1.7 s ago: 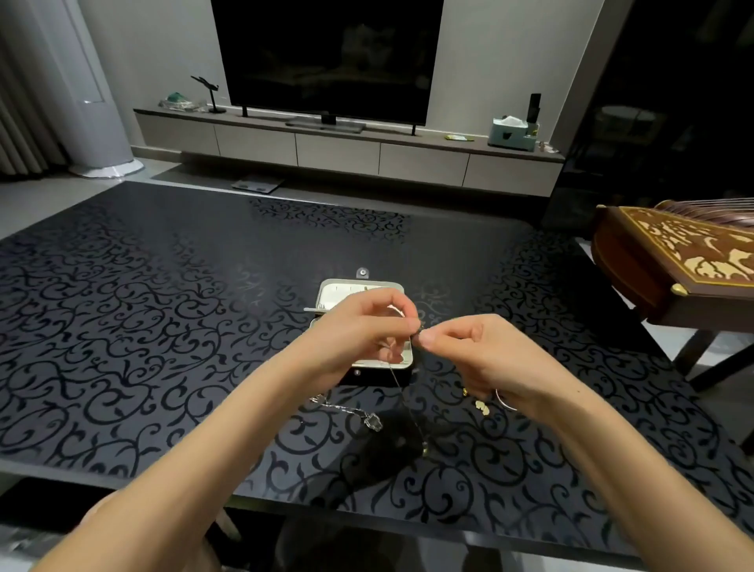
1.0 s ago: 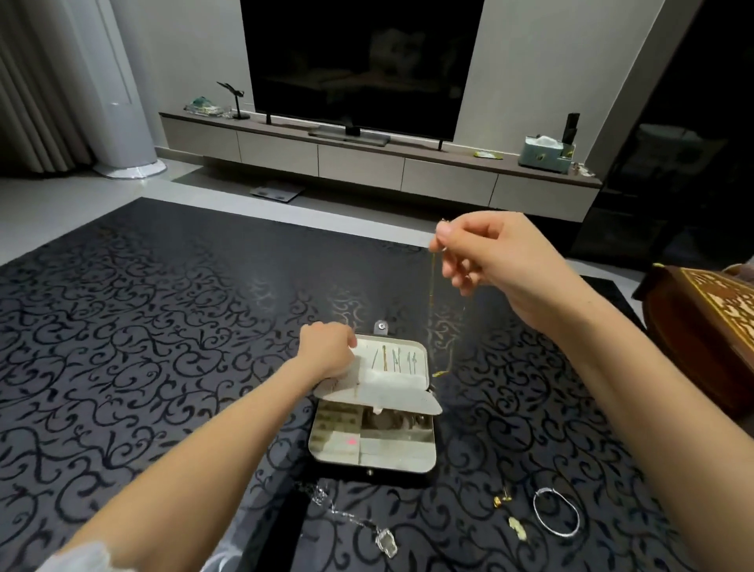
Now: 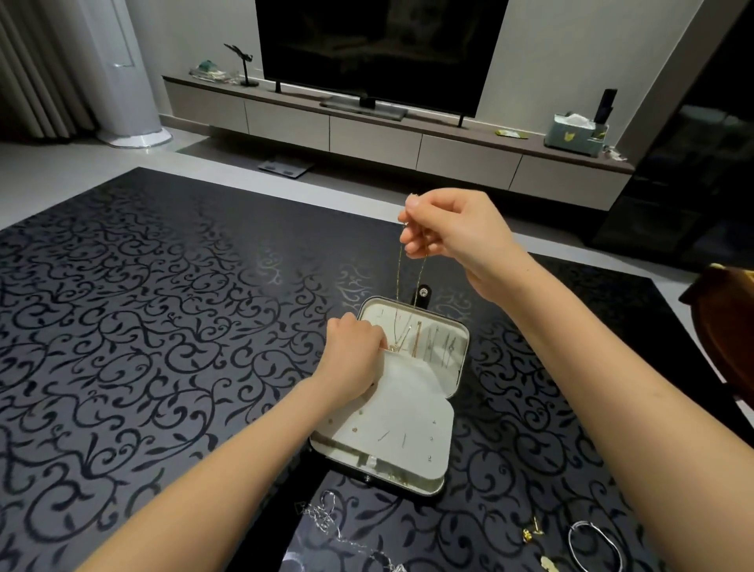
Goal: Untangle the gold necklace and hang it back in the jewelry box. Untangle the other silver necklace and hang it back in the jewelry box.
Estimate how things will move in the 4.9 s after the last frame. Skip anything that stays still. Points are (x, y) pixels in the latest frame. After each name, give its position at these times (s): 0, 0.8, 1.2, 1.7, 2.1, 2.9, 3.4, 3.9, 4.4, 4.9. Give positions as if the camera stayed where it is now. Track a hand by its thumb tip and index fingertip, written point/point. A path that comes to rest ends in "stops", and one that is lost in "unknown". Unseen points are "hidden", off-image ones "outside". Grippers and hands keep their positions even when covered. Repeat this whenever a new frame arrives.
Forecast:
jewelry box with white lining: (395, 395) (397, 393) (396, 390) (397, 384) (390, 392) (393, 390) (385, 375) (387, 381) (386, 433) (386, 433)
thin gold necklace: (406, 297) (399, 322) (400, 330) (399, 322) (398, 324) (396, 317) (392, 318) (396, 340) stops
silver pendant necklace: (342, 535) (342, 535) (342, 535) (342, 535) (342, 535) (342, 535) (342, 535) (342, 535) (341, 481) (337, 492)
left hand: (367, 338)/(384, 342) (372, 359)/(376, 357) (373, 360)/(379, 357) (376, 356)/(385, 349) (370, 363)/(379, 355) (372, 361)/(373, 364) (362, 339)/(371, 328) (352, 347)/(373, 339) (324, 360)/(337, 348) (332, 522)/(335, 494)
right hand: (406, 199)/(396, 224) (385, 263)/(384, 285) (392, 291)/(392, 300) (406, 310)/(411, 312) (401, 288)/(414, 302) (412, 325)/(407, 330) (405, 318)/(402, 317) (393, 434)/(392, 443) (343, 491)/(346, 480) (341, 493)/(335, 504)

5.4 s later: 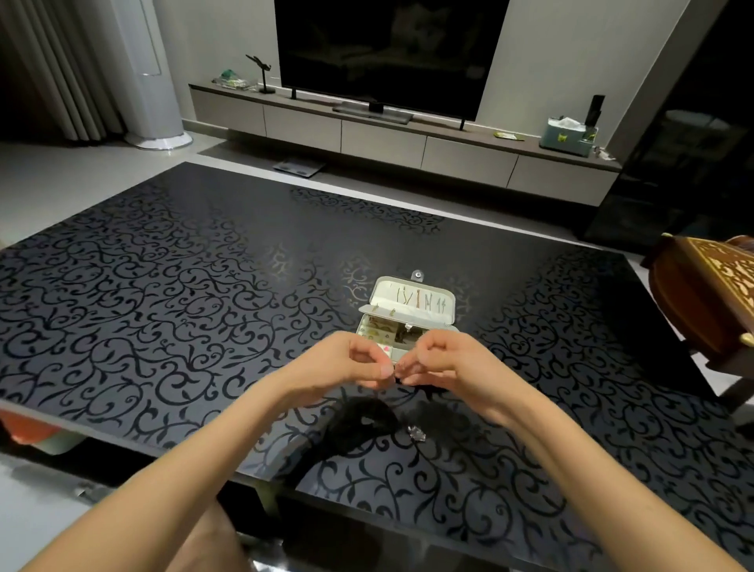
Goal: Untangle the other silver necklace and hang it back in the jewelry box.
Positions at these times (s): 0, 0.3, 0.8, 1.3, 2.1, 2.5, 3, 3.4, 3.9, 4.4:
silver pendant necklace: (403, 403) (416, 364) (454, 339) (480, 362) (497, 279) (476, 219) (456, 221) (427, 217) (403, 239) (383, 232)
left hand: (397, 375)/(394, 376) (412, 327)/(404, 333) (420, 291)/(435, 287) (456, 268)/(479, 239) (375, 267)/(391, 270) (396, 286)/(391, 290) (387, 281)/(396, 285) (374, 300)/(387, 297) (370, 299)/(389, 293) (366, 301)/(387, 290)
right hand: (415, 363)/(419, 364) (428, 349)/(424, 354) (474, 325)/(465, 319) (465, 315)/(450, 327) (502, 190)/(496, 199) (492, 154)/(483, 161) (461, 161)/(454, 168) (438, 153)/(431, 161) (408, 191)/(400, 197) (393, 181)/(385, 188)

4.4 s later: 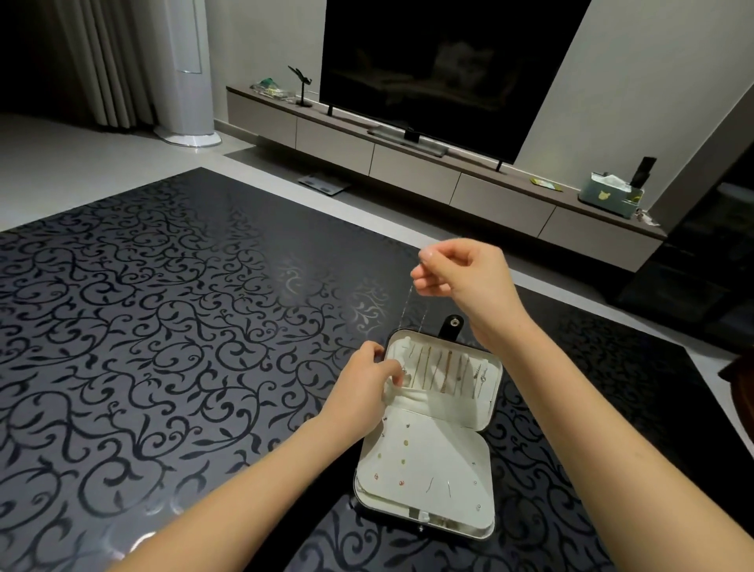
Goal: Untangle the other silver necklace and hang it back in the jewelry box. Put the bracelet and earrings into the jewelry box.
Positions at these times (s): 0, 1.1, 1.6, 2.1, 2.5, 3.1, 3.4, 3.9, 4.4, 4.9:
jewelry box with white lining: (430, 432) (426, 431) (425, 432) (423, 431) (426, 428) (420, 423) (411, 412) (402, 423) (433, 447) (452, 468)
silver pendant necklace: (410, 329) (407, 353) (403, 358) (406, 363) (404, 363) (389, 354) (389, 354) (389, 354) (389, 354) hidden
silver bangle bracelet: outside outside outside outside outside outside outside outside outside (499, 509)
left hand: (371, 385)/(399, 375) (375, 384)/(402, 366) (374, 383)/(403, 344) (368, 386)/(398, 334) (366, 385)/(393, 360) (366, 381)/(391, 370) (355, 382)/(381, 369) (406, 355)/(422, 352) (502, 541)/(508, 541) (415, 447)/(432, 417)
right hand: (427, 251)/(415, 257) (405, 323)/(402, 324) (414, 325)/(418, 344) (415, 333)/(418, 334) (408, 350)/(413, 329) (398, 365)/(404, 324) (437, 363)/(436, 336) (537, 486)/(537, 482) outside (511, 514)/(512, 533)

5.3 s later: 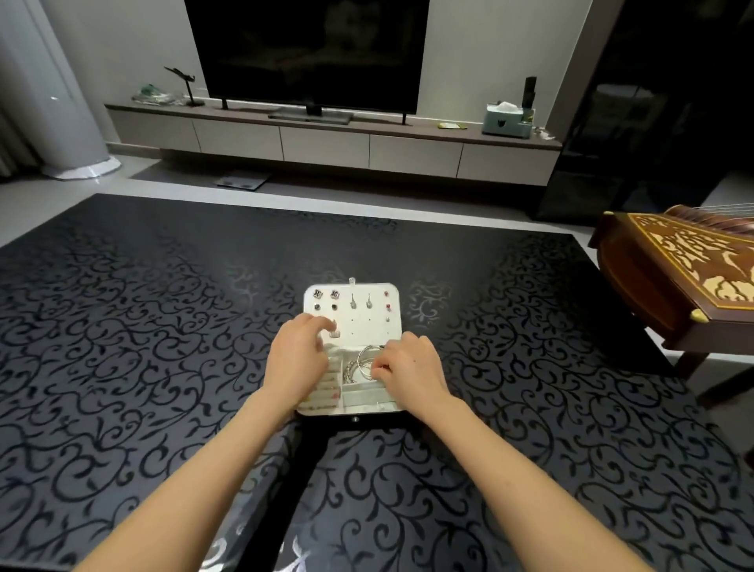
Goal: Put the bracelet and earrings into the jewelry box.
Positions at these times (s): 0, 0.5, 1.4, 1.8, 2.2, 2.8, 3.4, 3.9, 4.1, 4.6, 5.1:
silver bangle bracelet: (369, 362) (363, 368) (366, 377) stops
gold ring: (473, 441) (473, 441) (485, 447) (453, 424) (343, 394) (313, 393) hidden hidden hidden (314, 386) (314, 386)
gold ring: (479, 448) (479, 448) (479, 448) (479, 448) hidden hidden hidden (466, 444) (453, 424) (337, 396) (320, 403)
left hand: (312, 339)/(331, 326) (350, 359)/(355, 339) (352, 359)/(363, 360) (352, 347)/(356, 346) (314, 368)/(311, 368) (306, 391)/(296, 386) (328, 385)/(323, 383) (333, 386)/(328, 386) (323, 377)/(322, 381) (307, 372)/(303, 375) (297, 372)/(293, 376)
right hand: (374, 358)/(373, 369) (419, 357)/(407, 351) (476, 441)/(486, 448) (447, 418)/(455, 425) (340, 394)/(346, 394) (323, 392)/(331, 387) (451, 437)/(453, 427) (452, 440)/(457, 437) (446, 417)/(449, 423) (336, 384)/(339, 400) (318, 399)/(322, 403)

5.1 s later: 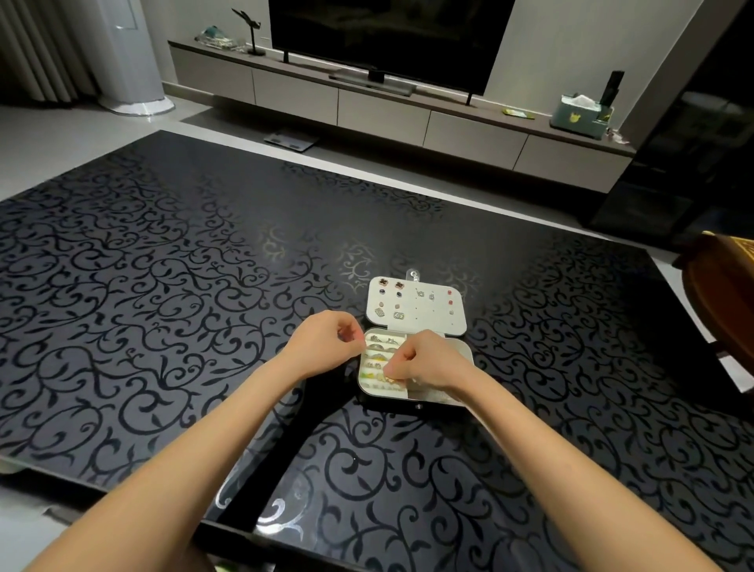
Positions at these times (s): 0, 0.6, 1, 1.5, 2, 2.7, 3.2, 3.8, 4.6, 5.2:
small gold earring: hidden hidden (520, 428) (500, 383) (451, 347) (439, 328) (424, 334) (433, 311) (412, 322) (412, 324)
left hand: (367, 340)/(364, 344) (377, 348)/(374, 353) (468, 366)/(468, 376) (515, 378)/(496, 397) (458, 344)/(460, 359) (438, 330)/(448, 338) (427, 327)/(427, 339) (392, 301)/(391, 309) (380, 281)/(377, 297) (388, 281)/(392, 293)
right hand: (383, 372)/(392, 378) (423, 354)/(424, 369) (519, 421)/(521, 406) (498, 384)/(499, 382) (455, 345)/(448, 342) (444, 321)/(442, 330) (428, 326)/(424, 340) (433, 309)/(442, 320) (407, 319)/(424, 321) (409, 320)/(425, 317)

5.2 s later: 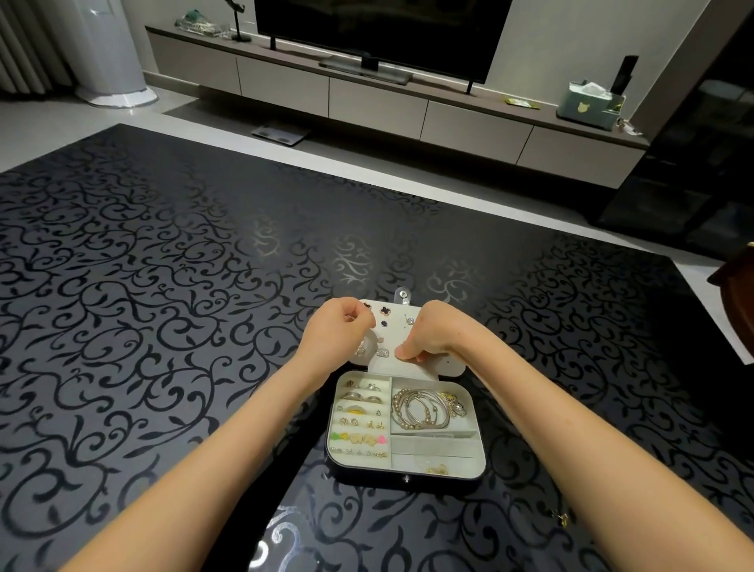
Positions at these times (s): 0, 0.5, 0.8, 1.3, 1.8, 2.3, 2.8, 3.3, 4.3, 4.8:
small gold earring: (563, 518) (563, 518) (563, 518) (603, 547) (602, 481) (495, 413) (456, 354) (439, 341) (445, 329) (426, 355)
left hand: (366, 310)/(371, 324) (357, 309)/(362, 327) (438, 376)/(441, 378) (509, 478)/(527, 481) (539, 423)/(530, 462) (464, 369)/(457, 414) (442, 351)/(430, 365) (427, 339)/(430, 355) (398, 326)/(407, 344) (394, 330)/(401, 355)
right hand: (393, 355)/(412, 351) (429, 324)/(447, 340) (522, 464)/(538, 469) (567, 507)/(562, 517) (535, 446)/(523, 437) (465, 395)/(458, 392) (434, 333)/(430, 366) (425, 324)/(422, 350) (429, 327)/(439, 348) (421, 349)/(441, 363)

